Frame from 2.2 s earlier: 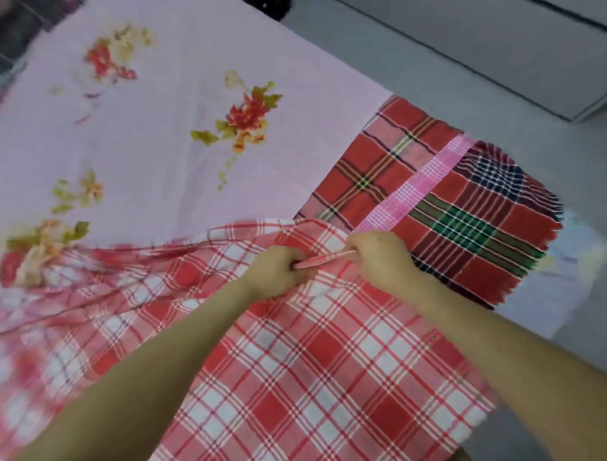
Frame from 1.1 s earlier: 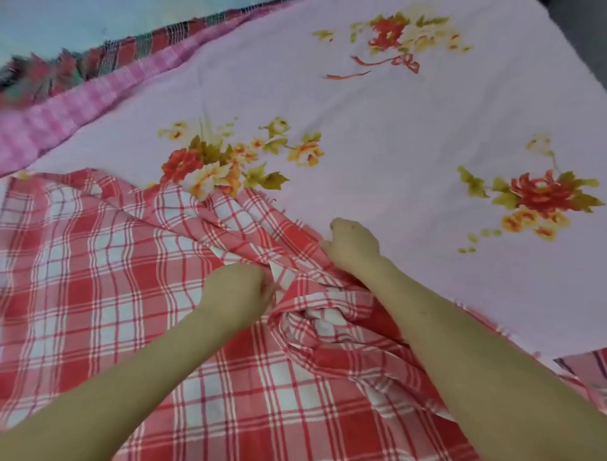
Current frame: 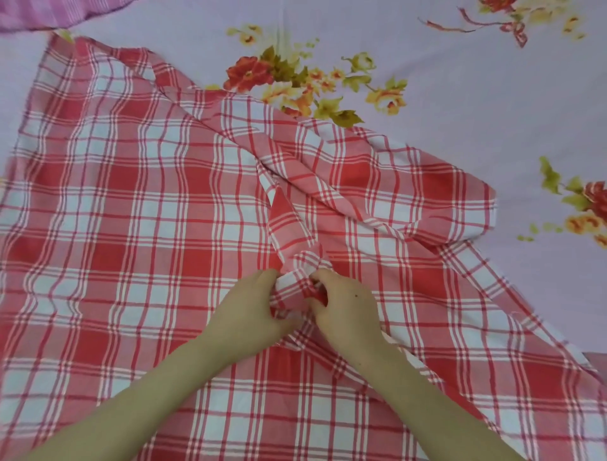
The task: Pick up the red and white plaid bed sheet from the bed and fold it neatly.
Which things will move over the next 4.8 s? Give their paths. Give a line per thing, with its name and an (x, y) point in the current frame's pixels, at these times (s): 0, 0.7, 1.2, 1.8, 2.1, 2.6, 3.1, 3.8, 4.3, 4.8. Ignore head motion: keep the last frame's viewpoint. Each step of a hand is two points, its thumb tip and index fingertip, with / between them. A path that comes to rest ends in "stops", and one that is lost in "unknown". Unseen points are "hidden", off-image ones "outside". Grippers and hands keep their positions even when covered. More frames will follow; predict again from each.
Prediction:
red and white plaid bed sheet: (247, 257) (289, 215) (315, 225) (299, 260) (266, 245) hidden hidden hidden hidden hidden
left hand: (305, 314)/(289, 290) (434, 97)/(424, 88) (426, 185)/(418, 185) (372, 243)/(345, 251) (400, 280)/(376, 285) unknown
right hand: (307, 290)/(302, 268) (483, 124)/(490, 97) (443, 219)/(433, 215) (411, 212)/(400, 225) (433, 213)/(435, 209) unknown

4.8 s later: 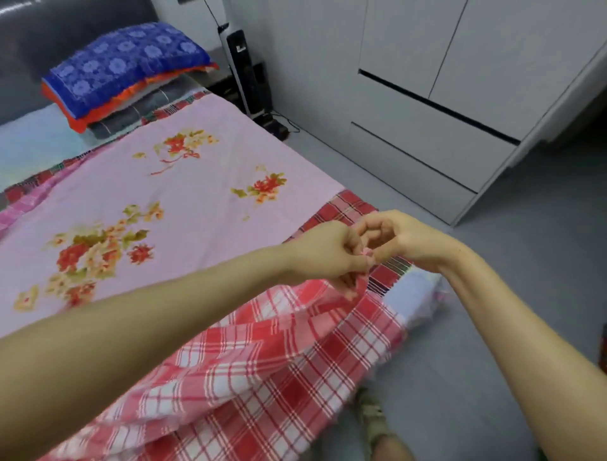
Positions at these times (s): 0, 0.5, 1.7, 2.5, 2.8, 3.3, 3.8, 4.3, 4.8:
red and white plaid bed sheet: (247, 375) (319, 325) (297, 370) (322, 357) (332, 345) (317, 347) (275, 385) (185, 430) (47, 447)
left hand: (371, 263)/(359, 271) (399, 326)/(392, 330) (372, 367)/(381, 368) (401, 342)/(388, 345) (390, 349)/(382, 341) (382, 350)/(395, 354) (377, 354)/(374, 348) (315, 364)/(323, 339) outside
right hand: (367, 270)/(352, 251) (417, 345)/(420, 337) (396, 358)/(402, 369) (395, 359)/(398, 338) (416, 350)/(415, 338) (414, 366)/(419, 368) (374, 357)/(373, 357) (327, 347)/(307, 345) (245, 295)/(248, 293)

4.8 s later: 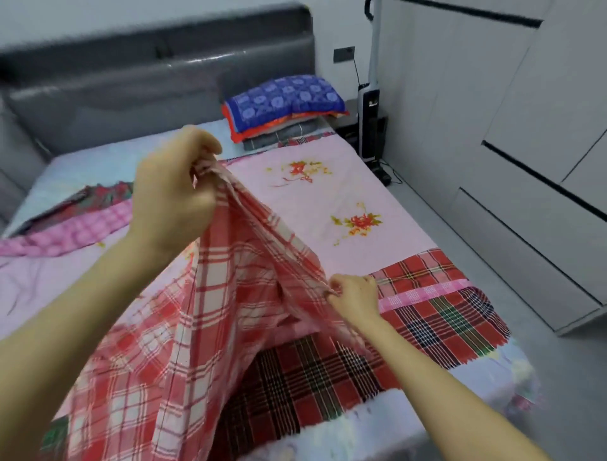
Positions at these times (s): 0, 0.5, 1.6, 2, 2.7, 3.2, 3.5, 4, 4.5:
red and white plaid bed sheet: (194, 328) (124, 199) (140, 260) (152, 274) (195, 306) (162, 121) outside (118, 7) outside
left hand: (201, 179)/(223, 159) outside outside outside (14, 127)/(29, 118) outside unknown
right hand: (327, 292)/(329, 292) (215, 203)/(228, 151) (140, 121)/(161, 137) (292, 215)/(289, 221) (395, 277)/(387, 291) outside outside outside outside

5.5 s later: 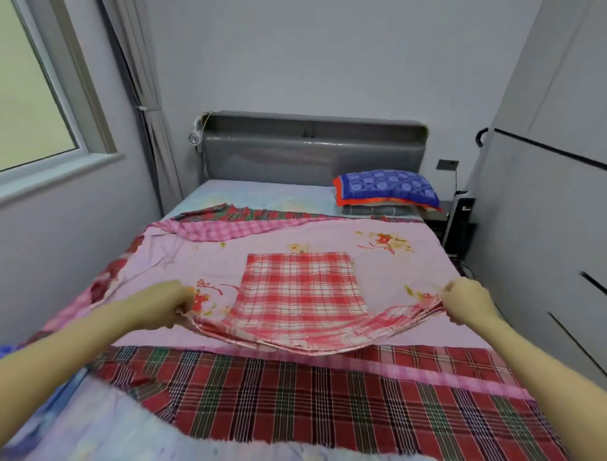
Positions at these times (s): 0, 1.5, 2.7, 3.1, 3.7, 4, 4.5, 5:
red and white plaid bed sheet: (303, 304) (290, 369) (301, 378) (302, 382) (300, 346) (301, 338) (301, 340) (302, 360)
left hand: (186, 322)/(178, 317) (214, 298)/(217, 300) (224, 380)/(209, 379) outside (226, 342)/(228, 337) (238, 307)/(241, 305) (234, 353)/(217, 365) (224, 377)/(216, 378)
right hand: (451, 303)/(447, 310) (392, 311)/(396, 308) (375, 394)/(394, 396) outside (387, 349)/(383, 345) (369, 311)/(369, 308) (367, 355)/(382, 360) (380, 390)/(383, 390)

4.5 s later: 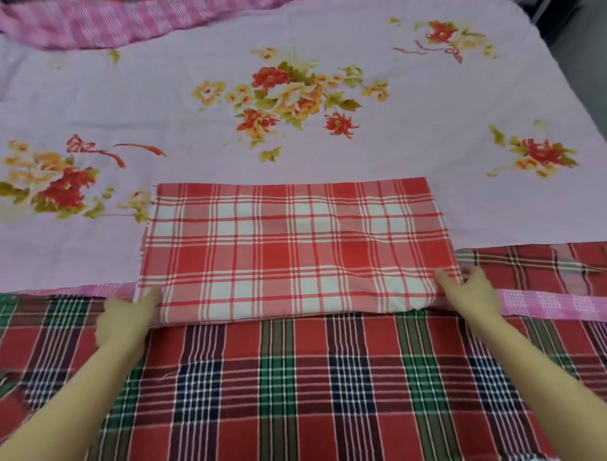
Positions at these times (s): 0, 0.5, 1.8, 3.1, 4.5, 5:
red and white plaid bed sheet: (299, 249) (307, 310) (290, 377) (245, 388) outside outside
left hand: (162, 286)/(137, 306) (135, 355)/(114, 366) (380, 354)/(367, 320) (236, 353)/(222, 346) outside outside
right hand: (433, 269)/(456, 273) (476, 354)/(493, 365) (459, 385)/(477, 375) (313, 398)/(328, 363) (129, 417)/(153, 418) outside

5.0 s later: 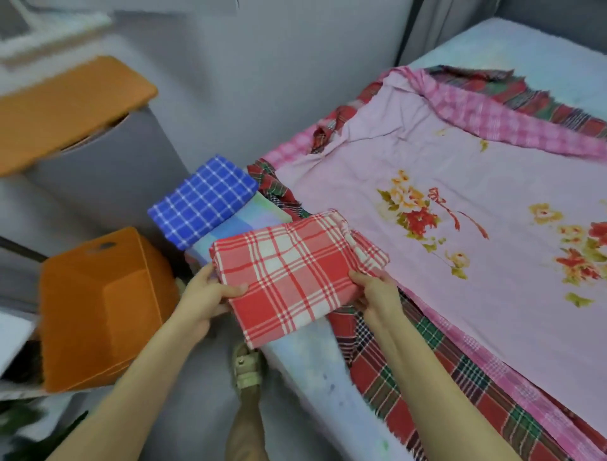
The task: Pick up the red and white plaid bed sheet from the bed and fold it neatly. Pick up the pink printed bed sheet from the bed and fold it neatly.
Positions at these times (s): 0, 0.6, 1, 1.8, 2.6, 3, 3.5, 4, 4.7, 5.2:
red and white plaid bed sheet: (294, 276) (220, 215) (236, 206) (236, 206) hidden hidden hidden hidden hidden hidden
pink floral printed bed sheet: (493, 238) (493, 238) (493, 238) (436, 172) outside outside hidden outside outside outside
left hand: (249, 289)/(241, 263) (185, 189)/(172, 181) (255, 149)/(259, 155) (318, 120)/(315, 122) outside outside unknown
right hand: (347, 277)/(360, 270) (270, 214)/(274, 211) (322, 204)/(337, 203) (360, 230)/(378, 226) outside outside unknown

